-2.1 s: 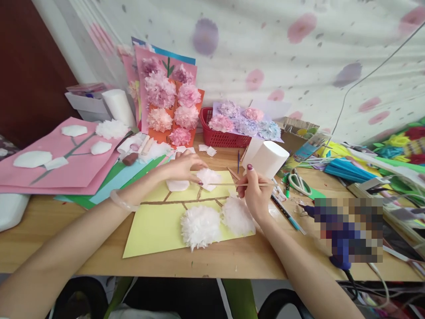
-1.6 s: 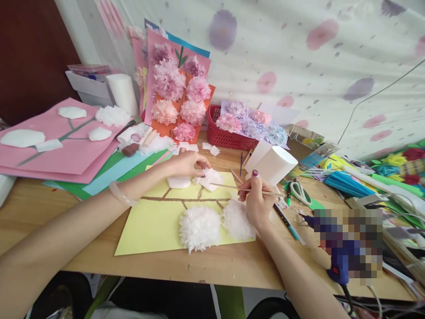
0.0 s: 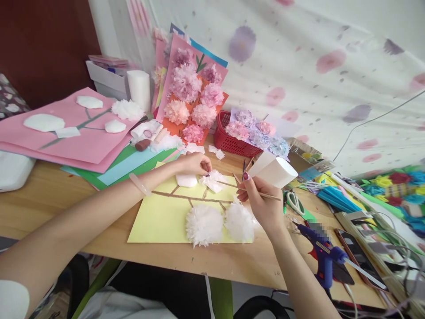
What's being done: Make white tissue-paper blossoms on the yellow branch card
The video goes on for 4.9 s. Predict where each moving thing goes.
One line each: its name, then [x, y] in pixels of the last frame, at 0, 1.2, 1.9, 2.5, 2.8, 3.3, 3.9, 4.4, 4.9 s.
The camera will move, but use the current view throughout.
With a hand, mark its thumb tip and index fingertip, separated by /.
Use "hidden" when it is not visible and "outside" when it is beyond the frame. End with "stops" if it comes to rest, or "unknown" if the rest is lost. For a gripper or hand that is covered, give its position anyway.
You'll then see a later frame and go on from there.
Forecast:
thin wooden stick: [249, 191] [229, 167] [230, 170] [239, 163] [246, 160] [239, 169] [226, 168] [224, 171] hidden
left hand: [205, 175]/[210, 174] [207, 178]/[214, 176] [212, 178]/[212, 176] [209, 177]/[212, 175] [210, 172]/[214, 171] [209, 170]/[216, 169] [209, 191]/[216, 173] [208, 195]/[214, 174] [209, 195]/[214, 174]
right hand: [244, 177]/[239, 190] [223, 170]/[229, 175] [229, 175]/[231, 180] [235, 163]/[242, 176] [240, 159]/[251, 174] [236, 163]/[243, 180] [224, 165]/[225, 175] [222, 164]/[227, 175] [252, 163]/[256, 178]

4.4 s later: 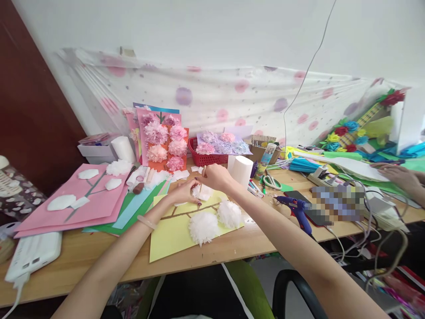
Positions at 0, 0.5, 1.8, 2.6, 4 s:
thin wooden stick: [202, 182] hidden [218, 182] [217, 187] [208, 176]
right hand: [198, 177]/[205, 183] [214, 169]/[221, 177] [216, 177]/[222, 187] [213, 183]/[221, 193] [204, 173]/[212, 185]

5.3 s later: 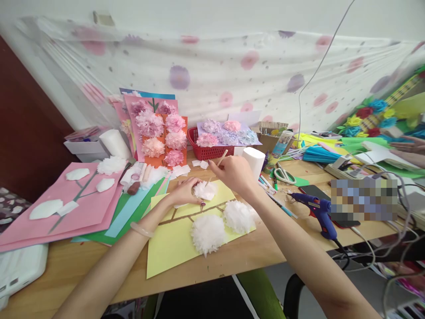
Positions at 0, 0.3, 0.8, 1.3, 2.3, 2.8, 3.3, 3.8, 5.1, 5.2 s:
thin wooden stick: [218, 165] [215, 167] [210, 173] [203, 166] [226, 153] [237, 172] [241, 175] [248, 173] [238, 170] [237, 170]
left hand: [205, 204]/[203, 183] [202, 203]/[204, 182] [202, 202]/[203, 182] [203, 204]/[203, 183] [203, 190]/[201, 177] [209, 183]/[211, 189] [213, 187]/[210, 190] [213, 185]/[216, 189] [179, 174]/[176, 171] [179, 174]/[174, 169]
right hand: [211, 163]/[226, 175] [211, 163]/[222, 176] [205, 150]/[207, 163] [194, 138]/[199, 157] [223, 133]/[226, 154] [256, 140]/[257, 162] [260, 147]/[260, 168] [259, 147]/[258, 168] [224, 163]/[224, 165] [224, 164]/[224, 165]

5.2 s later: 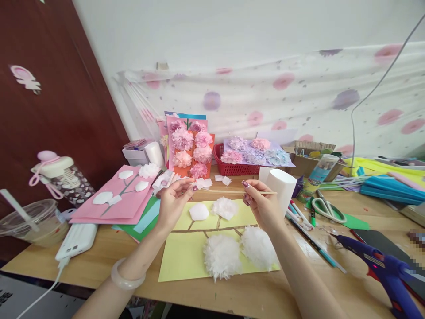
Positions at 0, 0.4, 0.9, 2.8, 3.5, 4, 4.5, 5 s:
thin wooden stick: [258, 192] [333, 208] [348, 261] [263, 211] [261, 210] [257, 210] [252, 213] [251, 211]
small white tissue square: hidden hidden hidden [176, 178] [218, 204] [218, 208] stops
left hand: [198, 187]/[195, 182] [185, 183]/[183, 182] [247, 215]/[242, 214] [181, 179]/[183, 180] [217, 205]/[217, 204] [219, 208]/[221, 202] [220, 212]/[222, 208] [220, 211]/[220, 204]
right hand: [243, 184]/[244, 185] [322, 193]/[315, 193] [371, 272]/[355, 270] [271, 213]/[262, 202] [276, 196]/[253, 211] [270, 194]/[250, 210] [263, 195]/[246, 213] [263, 195]/[245, 212]

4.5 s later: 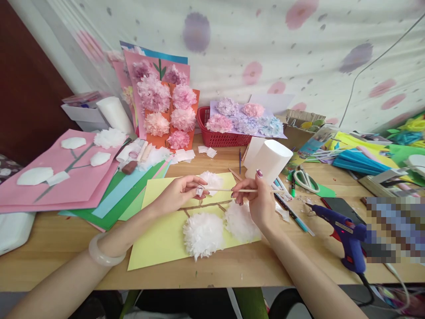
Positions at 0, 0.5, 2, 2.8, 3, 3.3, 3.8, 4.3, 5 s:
thin wooden stick: [242, 191] [241, 189] [252, 185] [243, 185] [236, 180] [211, 162] [247, 164] [264, 192] [256, 195]
small white tissue square: [201, 191] [201, 188] [211, 188] stops
left hand: [204, 190]/[207, 185] [205, 189]/[204, 180] [209, 180]/[210, 169] [191, 198]/[195, 176] [191, 200]/[195, 177] [191, 201]/[194, 177] [190, 201]/[193, 178] [162, 159]/[165, 158] [155, 155]/[155, 143]
right hand: [257, 171]/[234, 191] [258, 171]/[233, 189] [265, 169]/[240, 184] [249, 170]/[231, 185] [242, 159]/[229, 181] [206, 146]/[207, 170] [249, 139]/[235, 167] [265, 179]/[247, 186] [255, 182]/[240, 190]

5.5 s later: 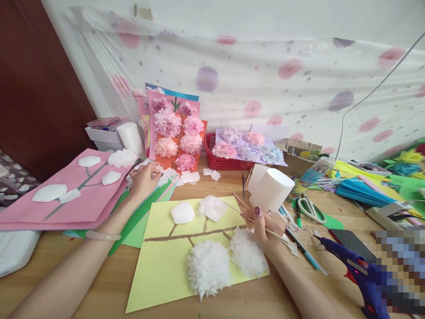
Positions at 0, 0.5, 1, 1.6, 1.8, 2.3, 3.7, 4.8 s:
thin wooden stick: [256, 222] [254, 215] [258, 210] [251, 215] [249, 215] [244, 219] [245, 216] [247, 214]
small white tissue square: [161, 174] [192, 190] [218, 203] [216, 203] [216, 208] stops
left hand: [159, 173]/[161, 166] [190, 186]/[187, 177] [217, 205]/[219, 197] [213, 204]/[215, 194] [207, 216]/[208, 194] [206, 223]/[207, 192] [206, 223]/[206, 196] [211, 203]/[211, 205]
right hand: [256, 211]/[241, 217] [261, 198]/[245, 213] [265, 195]/[247, 208] [255, 200]/[239, 215] [253, 202]/[238, 215] [240, 204]/[234, 219] [250, 202]/[236, 216] [251, 199]/[239, 213]

